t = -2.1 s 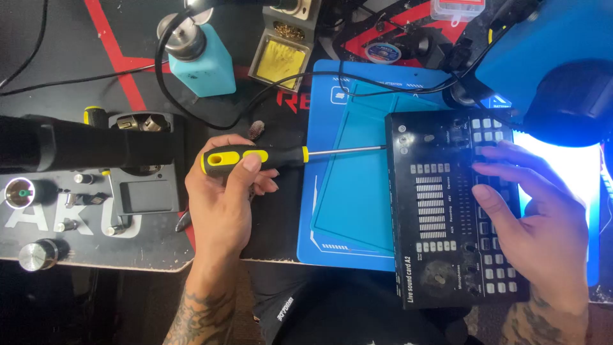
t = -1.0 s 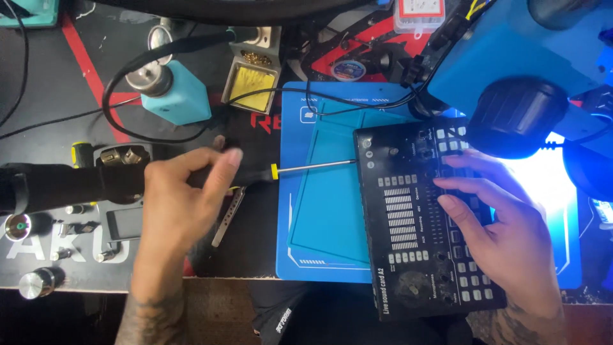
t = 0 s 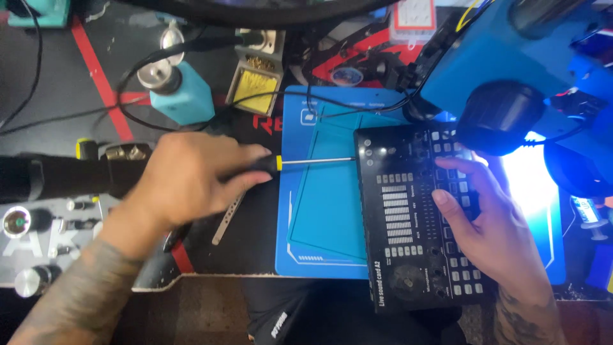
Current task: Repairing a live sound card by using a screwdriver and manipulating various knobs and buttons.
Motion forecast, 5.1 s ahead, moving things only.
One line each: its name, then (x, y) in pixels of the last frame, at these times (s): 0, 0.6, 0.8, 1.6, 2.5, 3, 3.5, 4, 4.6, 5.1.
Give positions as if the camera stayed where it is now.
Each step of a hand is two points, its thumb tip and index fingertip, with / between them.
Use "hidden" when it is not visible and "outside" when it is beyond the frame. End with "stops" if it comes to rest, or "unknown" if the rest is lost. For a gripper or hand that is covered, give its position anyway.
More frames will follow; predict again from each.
black and yellow screwdriver: (270, 164) (273, 162) (271, 177) (273, 166) (271, 159) (271, 176) (275, 182) (275, 184) (282, 184) (272, 171)
left hand: (260, 181)/(259, 155) (276, 175)/(265, 151) (271, 195)/(270, 182) (252, 185)/(293, 159) (265, 168)/(290, 146) (270, 197)/(283, 167) (285, 202)/(301, 187) (291, 208)/(298, 172) (298, 202)/(325, 162) (276, 185)/(298, 158)

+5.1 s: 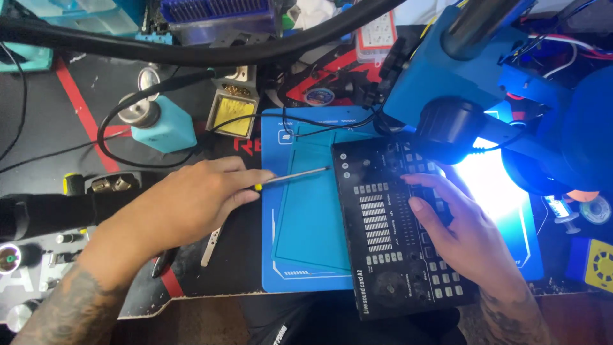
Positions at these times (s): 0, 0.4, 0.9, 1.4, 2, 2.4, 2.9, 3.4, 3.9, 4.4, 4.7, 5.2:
black and yellow screwdriver: (251, 188) (254, 189) (253, 191) (251, 180) (245, 177) (251, 169) (248, 167) (252, 180) (254, 180) (252, 173) (252, 185) (253, 195)
left hand: (254, 201)/(276, 174) (257, 203)/(277, 176) (256, 205)/(276, 177) (246, 191)/(275, 163) (240, 191)/(265, 171) (251, 182)/(255, 156) (245, 180)/(262, 161) (254, 199)/(254, 169) (249, 195)/(247, 170) (249, 187)/(254, 161) (254, 204)/(265, 180) (257, 211)/(247, 187)

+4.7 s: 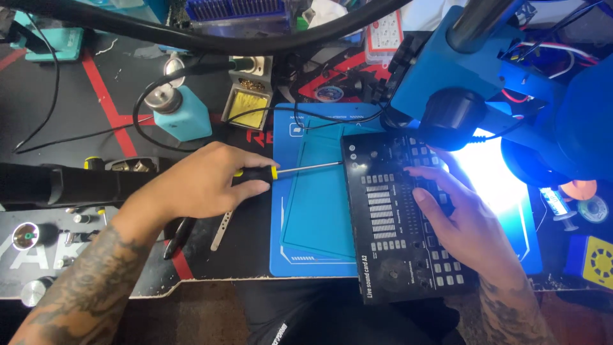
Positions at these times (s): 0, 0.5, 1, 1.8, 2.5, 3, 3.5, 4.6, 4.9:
black and yellow screwdriver: (265, 173) (266, 182) (267, 166) (267, 162) (269, 165) (270, 174) (131, 322) (12, 338) (13, 337)
left hand: (266, 190)/(277, 169) (269, 197)/(260, 175) (264, 178)/(265, 156) (253, 171)/(273, 151) (255, 168)/(268, 146) (264, 181)/(274, 161) outside/(119, 313) outside outside
right hand: (416, 192)/(413, 169) (416, 193)/(414, 170) (417, 193)/(415, 169) (415, 192)/(413, 169) (419, 192)/(416, 169) (419, 195)/(417, 171) (281, 335)/(260, 306) (180, 338)/(170, 317) (188, 334)/(179, 311)

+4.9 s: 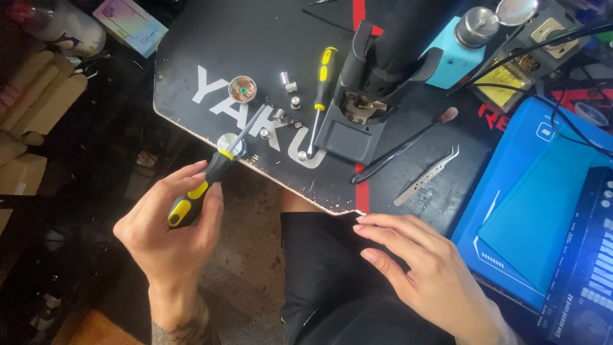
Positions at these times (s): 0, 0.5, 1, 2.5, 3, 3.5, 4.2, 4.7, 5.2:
black and yellow screwdriver: (221, 161) (334, 228) (492, 286) (451, 239) (445, 262) (443, 262) stops
black live sound card: (592, 273) (592, 273) (592, 273) (592, 273) (606, 274) (605, 275) (600, 275) (603, 277) (608, 278)
left hand: (212, 181)/(199, 175) (310, 253)/(298, 242) (452, 291)/(478, 277) (427, 242)/(431, 225) (418, 263)/(425, 247) (418, 262)/(423, 247) (415, 267)/(423, 251) (418, 267)/(422, 251) (418, 271)/(432, 247)
right hand: (363, 255)/(361, 229) (478, 263)/(499, 252) (589, 319)/outside outside outside outside outside stops

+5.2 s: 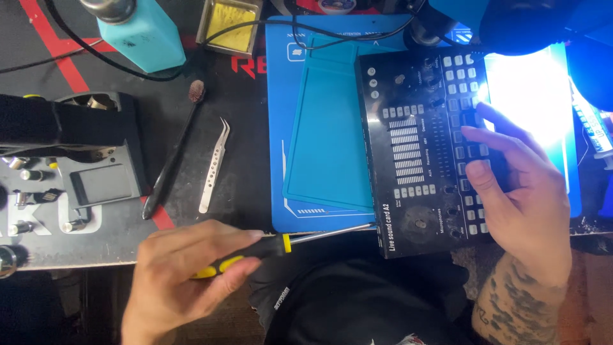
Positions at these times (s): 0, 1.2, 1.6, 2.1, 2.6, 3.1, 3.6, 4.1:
black and yellow screwdriver: (276, 245) (275, 238) (274, 237) (275, 239) (272, 241) (274, 241) (272, 230) (278, 247)
black live sound card: (433, 153) (436, 156) (433, 155) (436, 154) (434, 153) (435, 155) (430, 154) (422, 165)
left hand: (254, 265)/(251, 236) (252, 254)/(241, 227) (251, 249)/(238, 228) (241, 246)/(240, 218) (256, 265)/(275, 238) (272, 256)/(273, 242) (272, 249)/(257, 229) (278, 259)/(286, 225)
right hand: (463, 158)/(466, 130) (463, 162)/(465, 133) (461, 160)/(463, 131) (462, 160)/(465, 131) (459, 161)/(462, 132) (457, 161)/(460, 131) (452, 161)/(457, 132) (453, 169)/(457, 138)

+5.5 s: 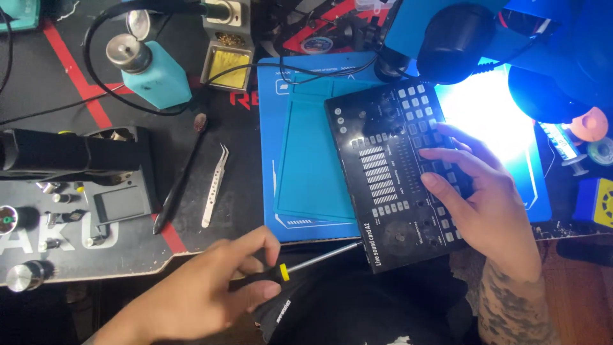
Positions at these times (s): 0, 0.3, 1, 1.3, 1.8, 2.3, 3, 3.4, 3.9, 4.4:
black and yellow screwdriver: (275, 275) (271, 259) (271, 263) (270, 249) (266, 259) (272, 260) (278, 292) (273, 270) (238, 258) (240, 185)
left hand: (275, 293)/(266, 269) (272, 274)/(261, 248) (264, 290)/(280, 263) (269, 279)/(292, 245) (268, 273)/(283, 259) (277, 275)/(278, 262) (290, 309)/(304, 301) (283, 288)/(298, 255) (252, 276)/(275, 229) (249, 184)/(238, 145)
right hand: (422, 178)/(423, 153) (420, 178)/(423, 152) (421, 175)/(423, 148) (420, 177)/(421, 150) (419, 174)/(422, 148) (422, 173)/(425, 149) (420, 174)/(424, 150) (421, 175)/(424, 151) (424, 173)/(424, 148) (435, 171)/(427, 134)

